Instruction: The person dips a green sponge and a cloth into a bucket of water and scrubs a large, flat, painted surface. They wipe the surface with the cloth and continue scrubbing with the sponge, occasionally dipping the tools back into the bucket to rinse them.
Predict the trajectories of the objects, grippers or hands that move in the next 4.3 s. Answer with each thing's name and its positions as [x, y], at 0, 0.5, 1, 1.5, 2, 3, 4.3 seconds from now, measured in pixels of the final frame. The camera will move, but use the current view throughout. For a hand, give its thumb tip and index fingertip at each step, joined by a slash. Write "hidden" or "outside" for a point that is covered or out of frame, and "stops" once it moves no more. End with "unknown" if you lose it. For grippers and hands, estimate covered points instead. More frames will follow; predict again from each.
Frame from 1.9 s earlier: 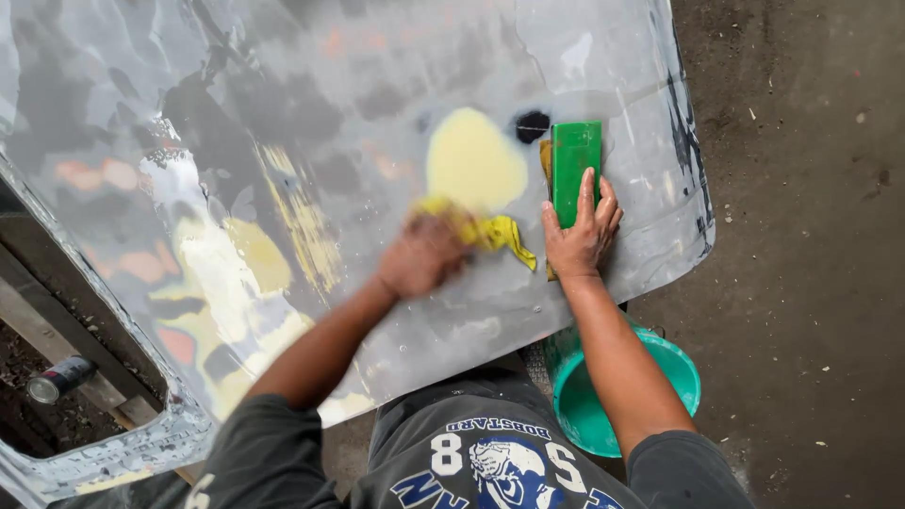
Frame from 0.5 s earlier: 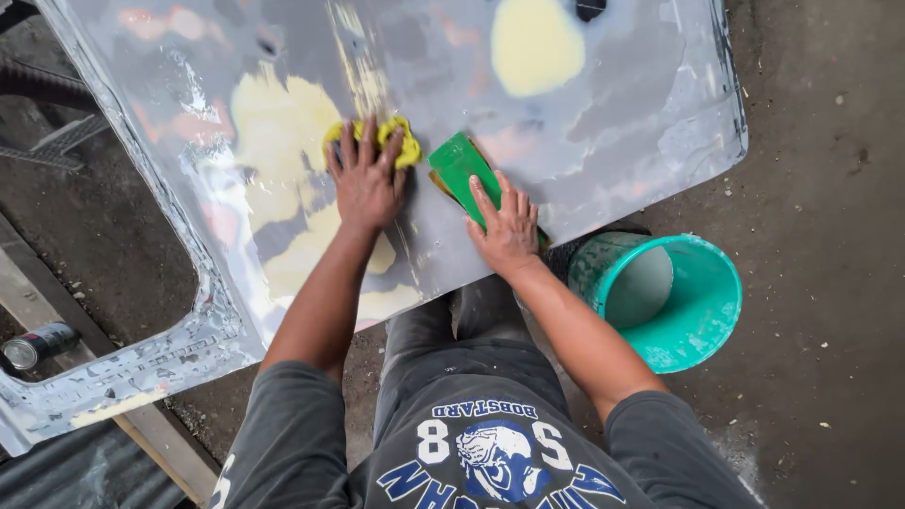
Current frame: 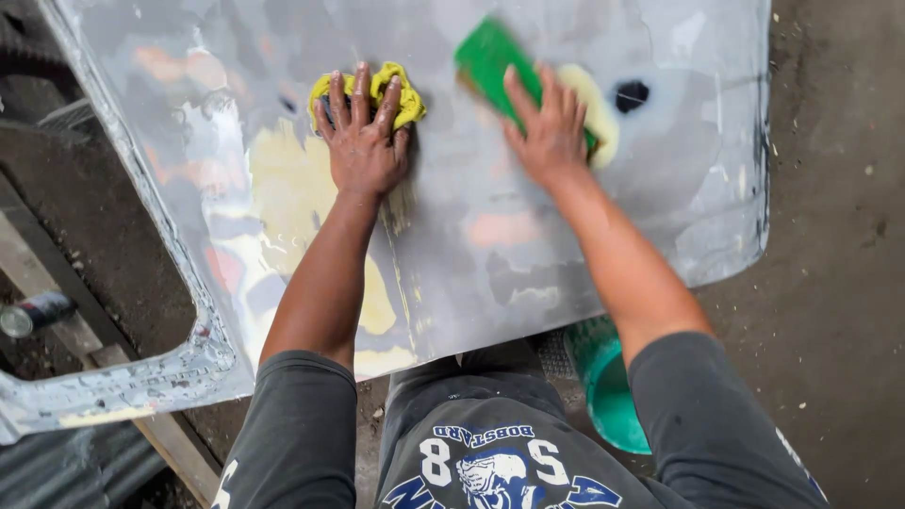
green sanding block: [526, 91] [534, 191] [543, 100] [554, 42] [556, 180] [585, 73] [536, 46]
yellow cloth: [366, 99] [374, 89] [383, 81] stops
left hand: [403, 132]/[396, 77] [413, 122]/[405, 68] [419, 118]/[413, 67] [417, 117]/[412, 64] stops
right hand: [508, 126]/[510, 72] [518, 211]/[517, 167] [519, 132]/[528, 76] [523, 64]/[542, 6] [535, 204]/[542, 158] [552, 92]/[585, 41] [511, 75]/[524, 12]

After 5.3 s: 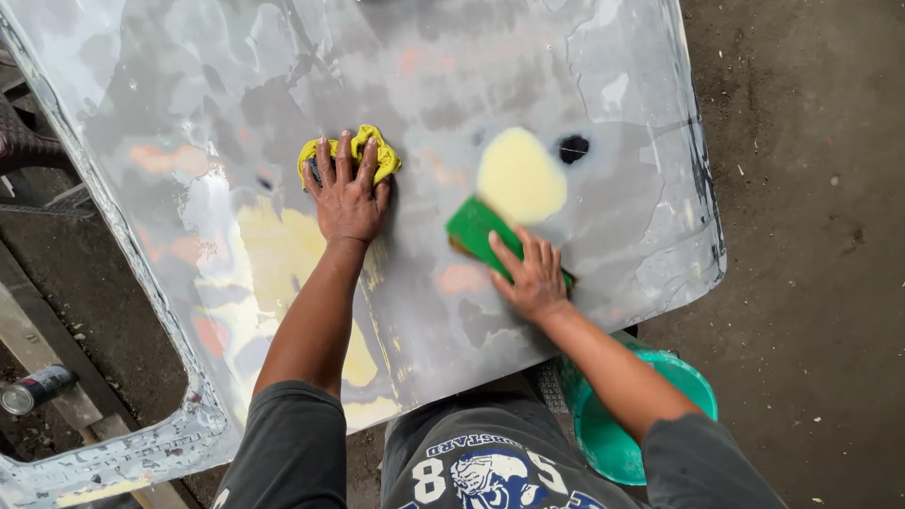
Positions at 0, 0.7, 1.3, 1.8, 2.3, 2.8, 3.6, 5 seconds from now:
green sanding block: [509, 249] [532, 248] [530, 273] [526, 296] [615, 121] [550, 151] [560, 108] [547, 112]
yellow cloth: [348, 157] [349, 158] [349, 157] [380, 183] [378, 183] [406, 186] [391, 183] [392, 184]
left hand: [383, 185]/[374, 140] [382, 182]/[374, 138] [386, 186]/[377, 142] [421, 208]/[400, 170] [417, 206]/[398, 170] [444, 206]/[425, 168] [421, 206]/[415, 172] [424, 206]/[416, 171]
right hand: [495, 275]/[495, 237] [513, 264]/[521, 225] [514, 294]/[516, 257] [509, 319]/[511, 283] [586, 133]/[617, 95] [526, 166]/[545, 123] [534, 124]/[557, 80] [522, 130]/[542, 85]

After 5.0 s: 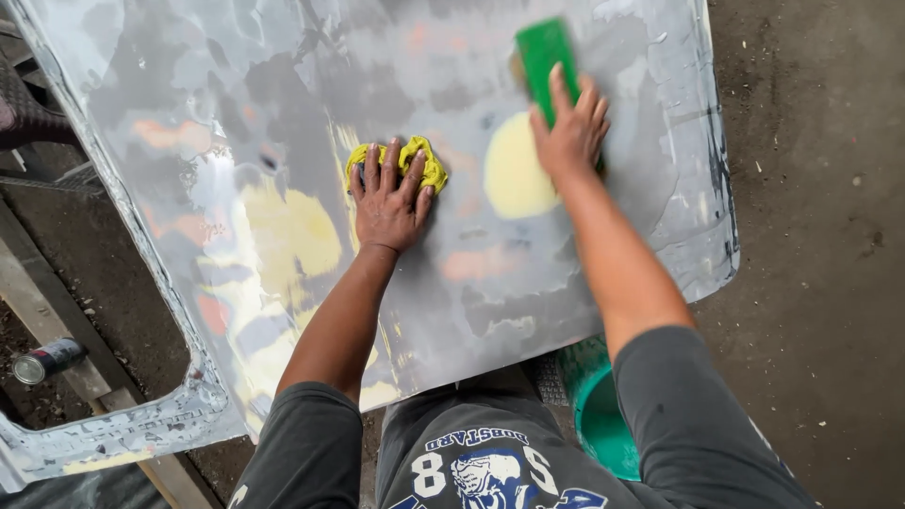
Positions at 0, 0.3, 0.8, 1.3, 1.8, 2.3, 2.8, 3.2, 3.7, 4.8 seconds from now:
green sanding block: [559, 96] [515, 214] [567, 92] [526, 172] [512, 245] [522, 223] [571, 99] [536, 252] [521, 264] [577, 89]
right hand: [531, 114]/[554, 67] [497, 238]/[503, 193] [541, 109]/[567, 63] [507, 194]/[513, 150] [497, 266]/[498, 225] [503, 243]/[511, 200] [545, 115]/[574, 70] [520, 274]/[523, 237] [505, 288]/[508, 247] [550, 106]/[577, 59]

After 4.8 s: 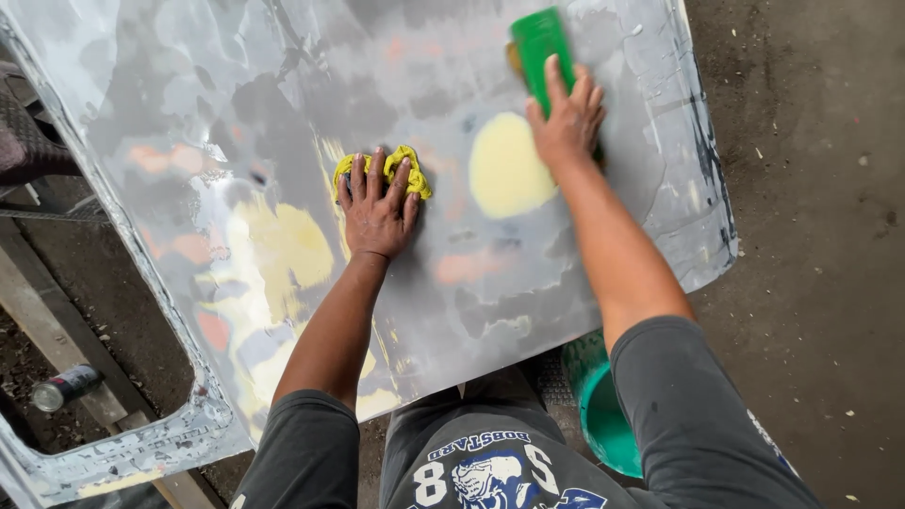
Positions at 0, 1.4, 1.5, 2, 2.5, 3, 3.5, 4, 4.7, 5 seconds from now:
green sanding block: [554, 86] [434, 122] [426, 114] [461, 272] [448, 262] [422, 116] [507, 264] [494, 227] [529, 222] [536, 185]
yellow cloth: [382, 173] [313, 201] [312, 199] [317, 214] [322, 218] [322, 220] [332, 194] [331, 191] [338, 187] [338, 188]
left hand: [414, 195]/[406, 160] [341, 219]/[327, 183] [342, 219]/[328, 182] [349, 230]/[331, 195] [353, 236]/[339, 201] [352, 237]/[337, 202] [363, 210]/[348, 174] [365, 208]/[351, 173] stops
right hand: [530, 105]/[552, 57] [427, 157]/[409, 111] [421, 149]/[401, 106] [453, 297]/[437, 264] [441, 287]/[423, 251] [413, 150]/[397, 105] [498, 293]/[486, 257] [482, 255]/[476, 212] [512, 243]/[515, 203] [522, 213]/[520, 172]

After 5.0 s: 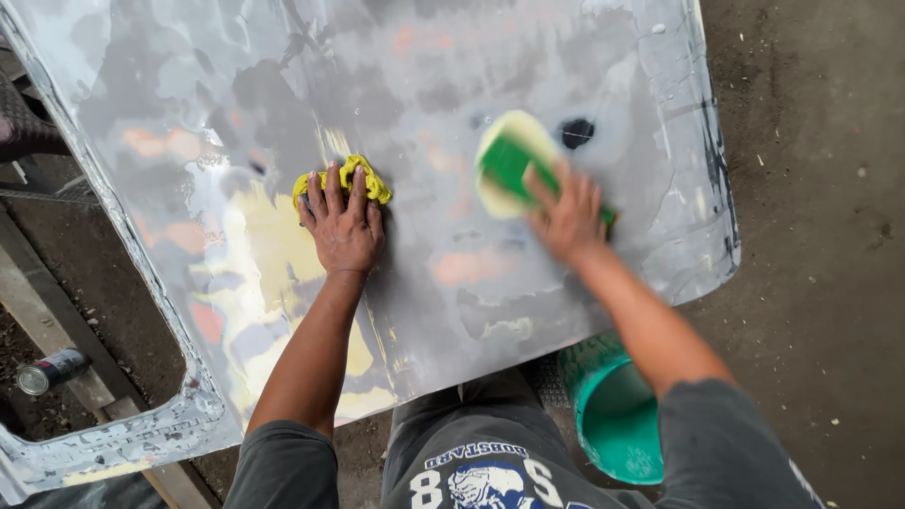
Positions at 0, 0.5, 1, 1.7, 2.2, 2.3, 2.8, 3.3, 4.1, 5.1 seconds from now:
green sanding block: [544, 187] [507, 243] [514, 83] [549, 84] [661, 162] [652, 138] [638, 216] [494, 306] [594, 232] [664, 170]
right hand: [529, 215]/[529, 173] [493, 272]/[485, 231] [491, 108]/[503, 57] [523, 103]/[545, 53] [627, 161]/[664, 126] [622, 149]/[659, 114] [609, 223]/[640, 186] [473, 330]/[472, 292] [566, 243]/[591, 208] [631, 174]/[670, 143]

